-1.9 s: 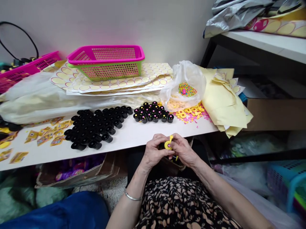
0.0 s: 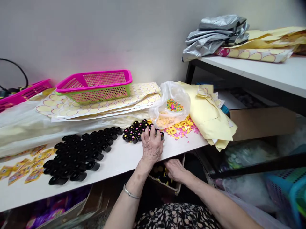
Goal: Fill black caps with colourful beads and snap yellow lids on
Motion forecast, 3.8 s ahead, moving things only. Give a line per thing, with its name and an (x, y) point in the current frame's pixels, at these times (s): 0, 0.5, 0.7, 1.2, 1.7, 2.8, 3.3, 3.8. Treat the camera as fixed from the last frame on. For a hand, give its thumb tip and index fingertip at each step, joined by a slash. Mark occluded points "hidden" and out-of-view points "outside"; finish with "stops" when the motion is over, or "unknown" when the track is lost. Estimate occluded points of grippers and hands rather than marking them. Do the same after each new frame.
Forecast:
black cap with beads: (161, 135) (161, 138) (156, 146) (156, 148) (155, 150) (154, 152) (155, 153) (157, 151)
yellow lid: hidden hidden hidden hidden (164, 146) (157, 149) stops
left hand: (162, 140)/(160, 131) (161, 141)/(159, 137) (156, 149)/(155, 145) (161, 152)/(156, 144) (161, 153)/(158, 149) (156, 146)/(156, 149) (157, 144)/(157, 148) (156, 144)/(157, 146)
right hand: (170, 172)/(166, 169) (171, 173)/(167, 173) (171, 172)/(169, 174) (172, 131)/(172, 131) (165, 149)/(165, 147) (156, 152)/(153, 150) (157, 144)/(156, 148) (157, 144)/(156, 146)

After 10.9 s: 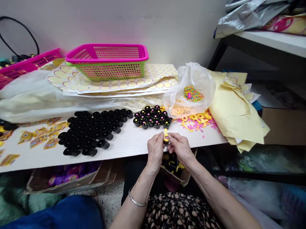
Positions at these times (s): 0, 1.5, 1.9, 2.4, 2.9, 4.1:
black cap with beads: (166, 142) (186, 170) (200, 185) (192, 184) (187, 190) hidden
yellow lid: (166, 137) (187, 168) (202, 184) (193, 183) (187, 189) hidden
left hand: (164, 132)/(167, 136) (193, 181)/(192, 162) (207, 196)/(209, 180) (198, 195)/(200, 183) (192, 202)/(193, 185) (148, 123)/(144, 127)
right hand: (168, 135)/(165, 135) (192, 149)/(181, 159) (207, 191)/(190, 177) (195, 187)/(182, 173) (191, 206)/(174, 185) (191, 138)/(189, 140)

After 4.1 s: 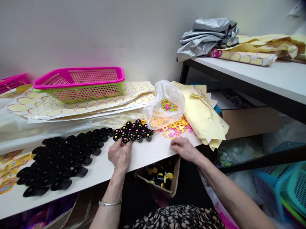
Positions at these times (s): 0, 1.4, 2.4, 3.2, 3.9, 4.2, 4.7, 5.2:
black cap with beads: (124, 141) (149, 151) (150, 152) stops
yellow lid: hidden hidden (163, 143) (149, 150) (152, 150) (150, 152) (150, 153) (151, 150)
left hand: (130, 140)/(127, 145) (154, 154)/(150, 147) (154, 154)/(151, 150) (150, 156)/(152, 152) (149, 147)/(153, 149) stops
right hand: (171, 147)/(170, 149) (165, 126)/(168, 124) (163, 140)/(166, 146) (149, 154)/(147, 151) (147, 153)/(148, 150) (148, 148)/(148, 148) (149, 146)/(148, 147) (147, 154)/(145, 149)

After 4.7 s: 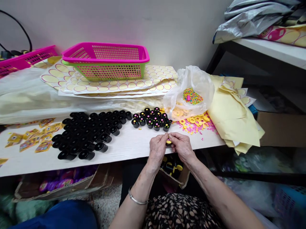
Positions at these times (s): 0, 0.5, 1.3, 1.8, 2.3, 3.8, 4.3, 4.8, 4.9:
yellow lid: (168, 142) (170, 140) (166, 142) (168, 144) (166, 145) (184, 169) hidden hidden hidden
left hand: (168, 134)/(171, 140) (169, 134)/(170, 139) (165, 134)/(167, 141) (167, 135)/(169, 140) (173, 153)/(171, 140) (184, 174)/(190, 174) (159, 129)/(156, 127) (160, 127)/(158, 127) (162, 131)/(158, 130)
right hand: (169, 135)/(167, 135) (167, 142)/(164, 138) (168, 137)/(168, 142) (164, 135)/(166, 140) (163, 137)/(166, 142) (183, 178)/(176, 165) (174, 165)/(173, 163) (178, 152)/(178, 155) (186, 129)/(185, 130)

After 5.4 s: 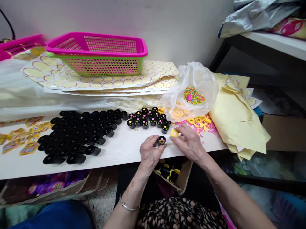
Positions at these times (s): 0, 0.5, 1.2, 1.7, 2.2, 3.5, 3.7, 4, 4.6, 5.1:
yellow lid: (175, 133) (161, 140) (164, 143) (163, 142) (164, 143) (189, 179) (187, 179) (180, 181) hidden hidden
left hand: (163, 145)/(161, 140) (157, 145)/(161, 137) (163, 136)/(164, 138) (163, 139)/(164, 139) (166, 136)/(164, 142) (186, 179)/(192, 177) (186, 182)/(193, 180) (187, 187)/(188, 182) (133, 125)/(127, 121) (132, 129)/(126, 126)
right hand: (173, 136)/(174, 132) (161, 143)/(162, 144) (161, 133)/(163, 139) (159, 148)/(161, 143) (159, 148)/(163, 143) (187, 189)/(176, 169) (184, 184)/(174, 171) (184, 192)/(170, 172) (174, 177)/(172, 171) (190, 119)/(192, 118)

